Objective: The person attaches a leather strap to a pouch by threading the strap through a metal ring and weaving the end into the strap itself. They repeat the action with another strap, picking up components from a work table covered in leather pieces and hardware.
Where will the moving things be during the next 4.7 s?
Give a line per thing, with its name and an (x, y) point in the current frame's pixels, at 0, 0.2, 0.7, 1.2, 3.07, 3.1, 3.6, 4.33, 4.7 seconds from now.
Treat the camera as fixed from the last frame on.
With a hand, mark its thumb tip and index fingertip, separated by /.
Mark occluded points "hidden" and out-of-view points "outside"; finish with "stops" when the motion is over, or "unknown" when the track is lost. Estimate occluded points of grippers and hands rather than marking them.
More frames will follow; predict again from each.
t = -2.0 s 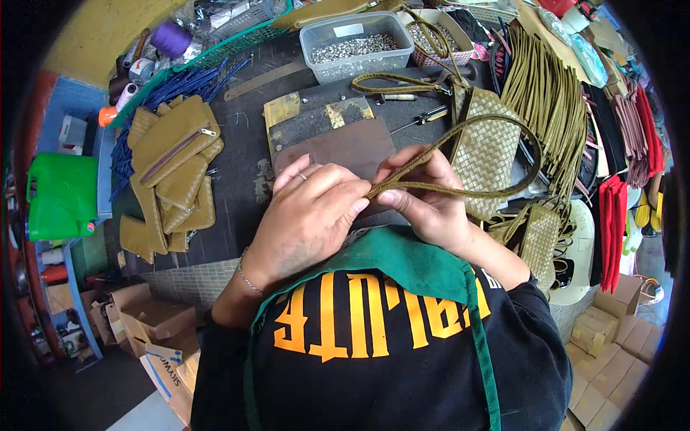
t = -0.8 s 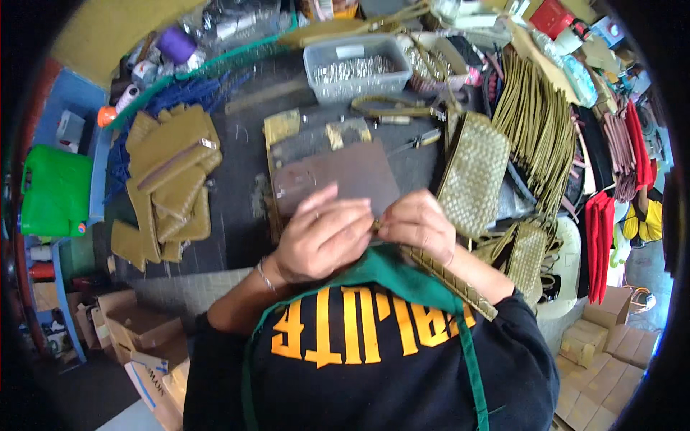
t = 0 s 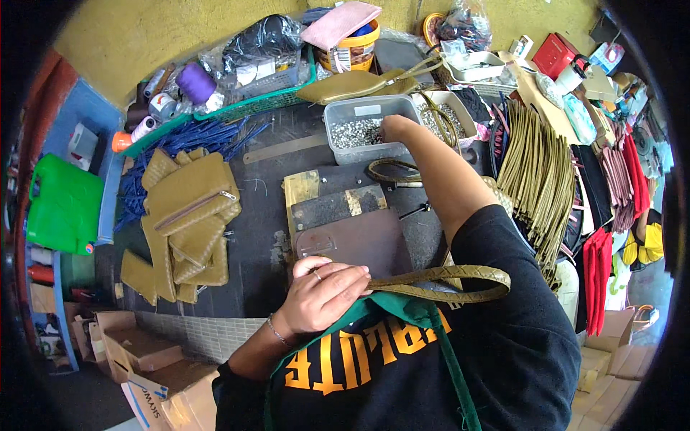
olive leather wrist strap loop: (447, 281) (445, 278) (445, 291) (450, 313) (452, 239) (452, 238) (441, 227) (439, 321) (454, 292)
small silver rivet: hidden hidden (373, 145) (389, 284) hidden hidden hidden (384, 288) (385, 286)
left hand: (360, 294)/(364, 281) (362, 291)/(366, 277) (366, 293)/(370, 280) (376, 298)/(383, 288) (376, 291)/(380, 255) (375, 290)/(378, 254) (374, 285)/(374, 253) (368, 298)/(375, 286) (376, 298)/(377, 285)
right hand: (384, 142)/(386, 137) (381, 141)/(383, 136) (381, 141)/(377, 145) (394, 286)/(389, 281) (377, 284)/(377, 271) (377, 284)/(377, 271) (378, 278)/(376, 270) (389, 312)/(384, 286) (385, 302)/(386, 282)

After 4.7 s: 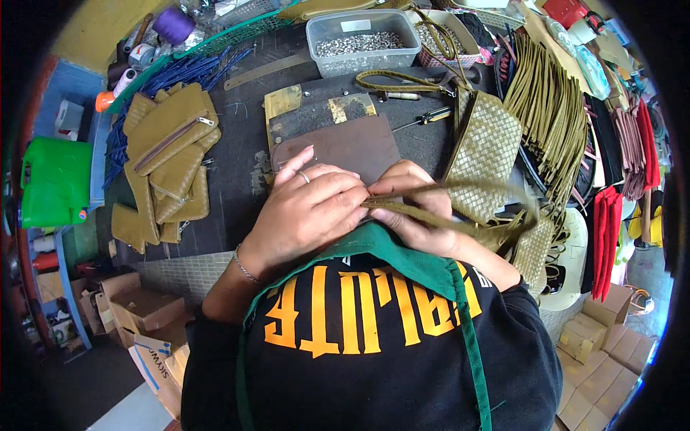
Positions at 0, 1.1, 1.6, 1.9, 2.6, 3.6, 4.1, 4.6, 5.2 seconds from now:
olive leather wrist strap loop: (458, 210) (447, 137) (466, 178) (461, 192) (452, 268) (458, 257) (458, 248) (459, 251) (459, 254)
small silver rivet: (373, 198) (379, 193) (382, 196) (384, 199) hidden hidden hidden hidden (391, 223)
left hand: (362, 214)/(363, 196) (372, 199)/(371, 190) (376, 203)/(376, 192) (377, 207)/(378, 198) (368, 214)/(373, 196) (368, 239)/(382, 228) stops
right hand: (372, 218)/(373, 192) (404, 183)/(400, 149) (395, 202)/(396, 179) (390, 213)/(396, 194) (399, 232)/(394, 208) (425, 171)/(424, 163) (419, 194)/(417, 190) (422, 189)/(420, 184) (399, 224)/(387, 218)

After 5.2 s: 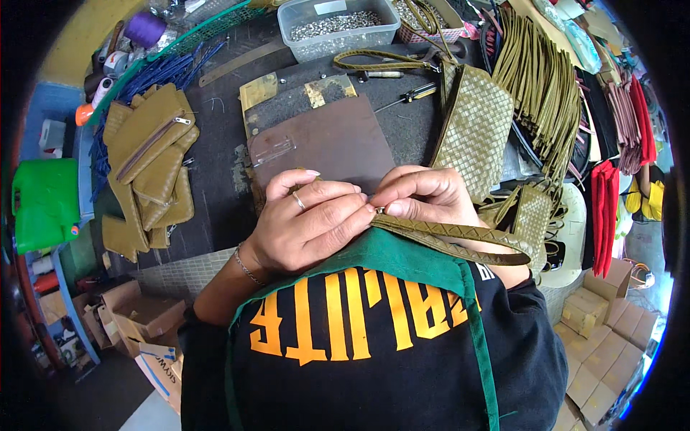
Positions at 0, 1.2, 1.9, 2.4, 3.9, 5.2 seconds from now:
olive leather wrist strap loop: (455, 239) (417, 220) (421, 251) (453, 275) (463, 282) (313, 67)
olive woven leather pouch: hidden hidden (277, 184) hidden (320, 204) (276, 239)
small silver rivet: (378, 210) (287, 210) hidden hidden hidden (301, 154)
left hand: (355, 225)/(368, 214) (293, 215)/(283, 200) (308, 225)/(307, 211) (345, 254)/(353, 244) (359, 256)/(367, 251) (296, 162)/(307, 163)
right hand: (387, 210)/(373, 204) (405, 209)/(399, 201) (387, 221)/(367, 208) (370, 217)/(360, 206) (396, 257)/(384, 249) (414, 118)/(409, 111)

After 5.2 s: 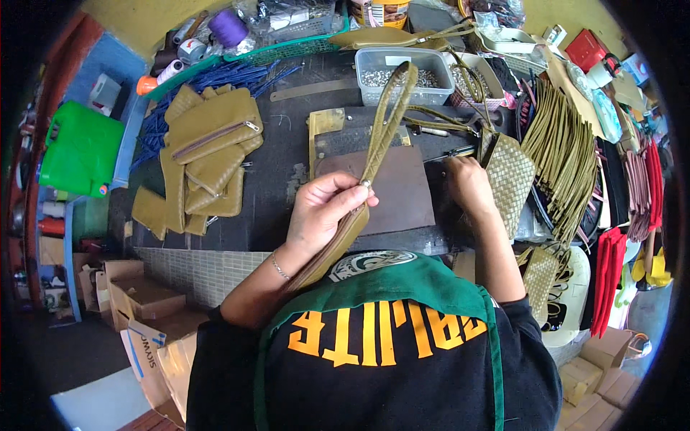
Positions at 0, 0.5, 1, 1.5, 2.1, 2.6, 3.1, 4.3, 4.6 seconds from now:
olive leather wrist strap loop: (388, 119) (484, 220) (459, 289) (486, 269) (486, 262) (461, 298) (459, 282) (470, 285) (470, 289)
olive woven leather pouch: (329, 248) (308, 269) (315, 235) (323, 198) (321, 165) (318, 181) (316, 196) (343, 191) (341, 191)
small silver rivet cap: hidden (442, 176) (442, 176) (442, 176) (442, 176) (442, 176) (439, 181) (403, 227) (400, 227)
left hand: (360, 190)/(368, 192) (376, 221)/(377, 208) (360, 239)/(367, 225) (418, 239)/(432, 216) (418, 220)/(429, 205) (402, 220)/(408, 208) (373, 248)/(386, 243) (386, 242)/(395, 238) (384, 245)/(395, 238)
right hand: (449, 174)/(446, 168) (385, 226)/(393, 209) (376, 240)/(393, 232) (427, 224)/(447, 209) (445, 244)/(463, 217) (429, 249)/(431, 230) (443, 183)/(445, 178) (412, 246)/(407, 233) (411, 249)/(404, 237)

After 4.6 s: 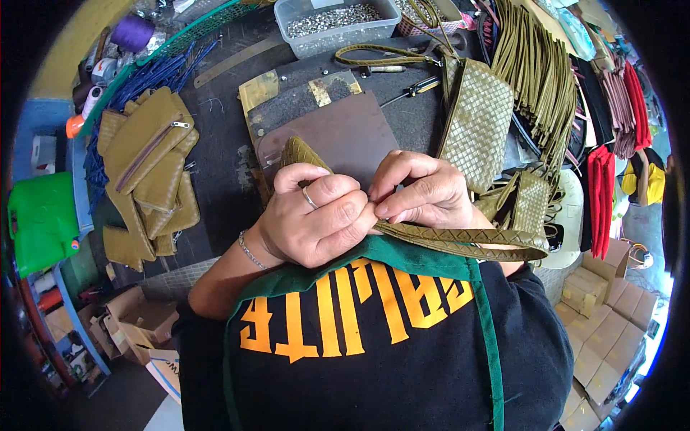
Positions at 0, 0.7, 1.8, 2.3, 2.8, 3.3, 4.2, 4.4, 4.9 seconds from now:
olive leather wrist strap loop: (466, 241) (456, 179) (428, 111) (412, 101) (433, 113) (380, 57) stops
olive woven leather pouch: (300, 156) (276, 157) (274, 240) (288, 244) (327, 237) (487, 143) stops
olive zippered leather pouch: (149, 140) (149, 140) (149, 140) (149, 140) (149, 140) (143, 143) (255, 129) (250, 108) (271, 124)
small silver rivet cap: (372, 200) hidden (347, 170) (347, 147) hidden hidden hidden hidden hidden
left hand: (358, 223)/(369, 213) (349, 195)/(350, 179) (343, 185)/(333, 185) (339, 162)/(326, 171) (434, 123)/(441, 128) (177, 138)/(161, 117) (238, 97)/(239, 80) (322, 125)/(282, 112) (212, 102)/(206, 112)
right hand: (391, 224)/(379, 214) (363, 197)/(360, 175) (358, 166)/(349, 144) (359, 137)/(354, 122) (502, 118)/(461, 112) (480, 37)/(488, 34) (308, 127)/(298, 82) (327, 119)/(326, 87) (343, 142)/(327, 121)

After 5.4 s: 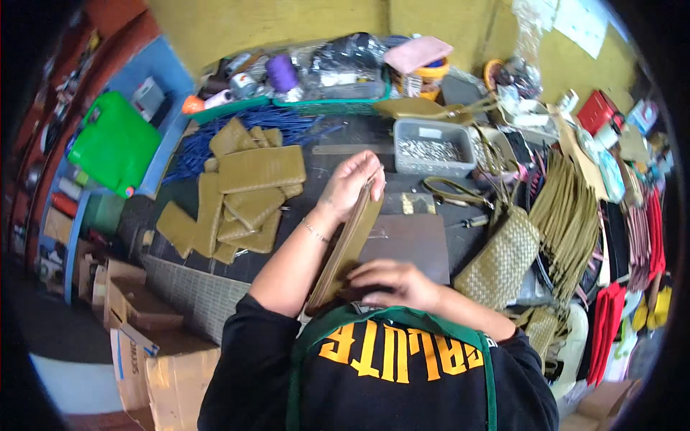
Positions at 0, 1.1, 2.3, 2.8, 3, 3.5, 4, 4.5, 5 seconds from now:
olive zippered leather pouch: (347, 246) (413, 266) (425, 273) (424, 276) (446, 258) (455, 258) (441, 263) (393, 267) (399, 263)
long olive leather strap: hidden hidden (454, 211) (487, 189) (494, 197) (501, 200) (486, 194) (482, 193) (468, 199)
left hand: (371, 157)/(375, 175) (397, 240)/(395, 256) (427, 238)/(428, 245) (426, 243)/(427, 249) (415, 243)/(426, 226) (413, 247)/(434, 235) (417, 242)/(423, 232) (406, 249)/(403, 251) (414, 244)/(408, 241)
right hand: (369, 294)/(360, 277) (526, 203)/(536, 207) (462, 203)/(458, 205) (528, 155)/(517, 152) (524, 181)/(517, 164) (530, 191)/(523, 165) (474, 208)/(466, 187) (455, 210)/(446, 209) (437, 226)/(437, 212)

